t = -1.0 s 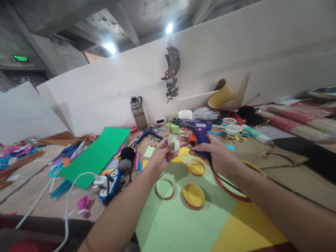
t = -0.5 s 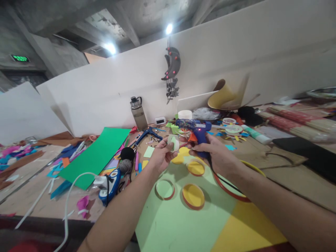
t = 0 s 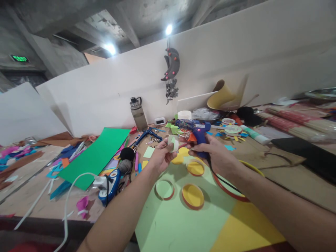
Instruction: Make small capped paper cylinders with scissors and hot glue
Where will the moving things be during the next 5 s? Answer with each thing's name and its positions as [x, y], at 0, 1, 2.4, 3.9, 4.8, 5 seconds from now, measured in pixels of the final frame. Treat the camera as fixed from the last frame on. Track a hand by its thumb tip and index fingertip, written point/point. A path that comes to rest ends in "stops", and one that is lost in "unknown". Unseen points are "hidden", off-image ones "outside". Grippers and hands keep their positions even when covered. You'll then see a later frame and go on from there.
small light green paper cylinder: [173, 143] [173, 144] [169, 141] [160, 136] stops
left hand: [176, 143]/[172, 139] [175, 143]/[172, 139] [171, 141]/[167, 136] [161, 136]/[157, 133] [164, 135]/[161, 133] [164, 136]/[161, 132]

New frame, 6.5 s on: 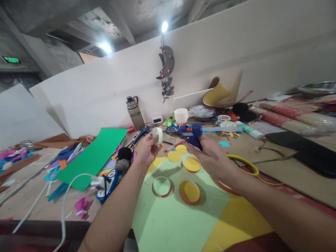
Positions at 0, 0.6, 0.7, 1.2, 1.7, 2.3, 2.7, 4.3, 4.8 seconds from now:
small light green paper cylinder: [158, 135] [157, 135] [156, 135] [155, 134] [155, 134] [155, 133] [157, 135] [164, 139] [168, 140]
blue hot glue gun: [191, 134] [191, 135] [189, 135] [190, 134] [189, 136] [190, 135] [193, 133] [281, 161] [281, 161]
left hand: [160, 135]/[157, 131] [160, 135]/[157, 131] [158, 134]/[155, 130] [157, 134]/[154, 131] [158, 134]/[154, 130] [156, 134]/[152, 130] [160, 135]/[157, 131] [165, 137]/[161, 134] [169, 139]/[164, 136]
right hand: [185, 142]/[183, 140] [186, 142]/[183, 139] [185, 144]/[182, 139] [186, 142]/[183, 140] [185, 144]/[182, 142] [186, 143]/[183, 139] [187, 140]/[184, 137] [222, 143]/[222, 141] [174, 142]/[173, 139]

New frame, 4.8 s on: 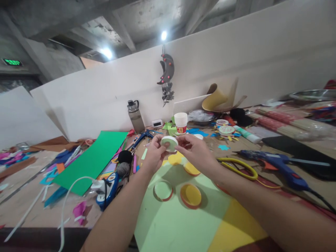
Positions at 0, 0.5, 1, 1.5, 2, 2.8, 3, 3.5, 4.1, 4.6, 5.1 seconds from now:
left hand: [171, 142]/[165, 139] [171, 140]/[174, 142] [168, 138]/[169, 137] [169, 138]/[172, 138] [169, 138]/[173, 138] [167, 139]/[171, 139] [166, 140]/[170, 138] [165, 140]/[170, 140] [170, 140]/[173, 140] [167, 148]/[167, 145] [167, 148]/[172, 149]

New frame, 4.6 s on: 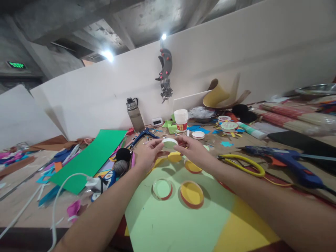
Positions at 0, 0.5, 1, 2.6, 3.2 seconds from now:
small light green paper cylinder: [170, 143] [170, 145] [170, 148] [163, 150] [158, 146]
large scissors with red and yellow handles: [225, 159] [225, 159] [225, 159] [218, 162] [180, 145]
left hand: [165, 144]/[165, 142] [166, 144]/[171, 145] [158, 139]/[171, 145] [158, 143]/[165, 139] [154, 143]/[159, 136]
right hand: [173, 146]/[171, 141] [173, 146]/[173, 145] [175, 146]/[174, 146] [225, 168]/[223, 156] [178, 158]/[173, 142]

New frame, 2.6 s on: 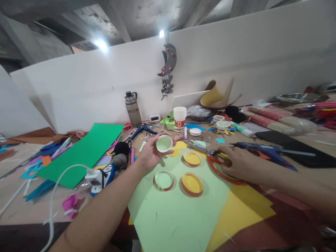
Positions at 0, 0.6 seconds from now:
large scissors with red and yellow handles: [214, 156] [187, 137]
right hand: [220, 161]/[218, 151] [182, 150]/[177, 136]

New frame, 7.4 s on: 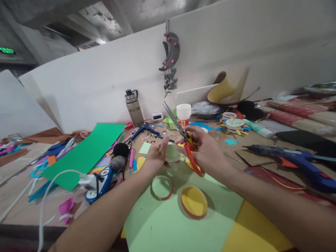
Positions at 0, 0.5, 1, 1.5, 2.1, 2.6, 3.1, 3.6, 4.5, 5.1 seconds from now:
small light green paper cylinder: [172, 153] [176, 152] [177, 153] [175, 153] [149, 138] [153, 140] [156, 141] [156, 142] stops
large scissors with red and yellow handles: [186, 141] [188, 141] [191, 142] [192, 141] [193, 148] stops
left hand: [170, 135]/[179, 148] [173, 138]/[180, 143] [174, 139]/[181, 146] [171, 138]/[180, 146] [141, 127]/[151, 129] [146, 127]/[155, 132] [149, 128]/[159, 134] [149, 128]/[158, 135] [152, 130]/[162, 138] [152, 129]/[162, 136]
right hand: [178, 148]/[180, 131] [185, 147]/[182, 132] [181, 145]/[182, 133] [179, 145]/[181, 132] [196, 149]/[186, 138] [196, 150]/[186, 140] [195, 151]/[186, 141] [197, 151]/[187, 142] [196, 150]/[188, 140] [200, 149]/[188, 140]

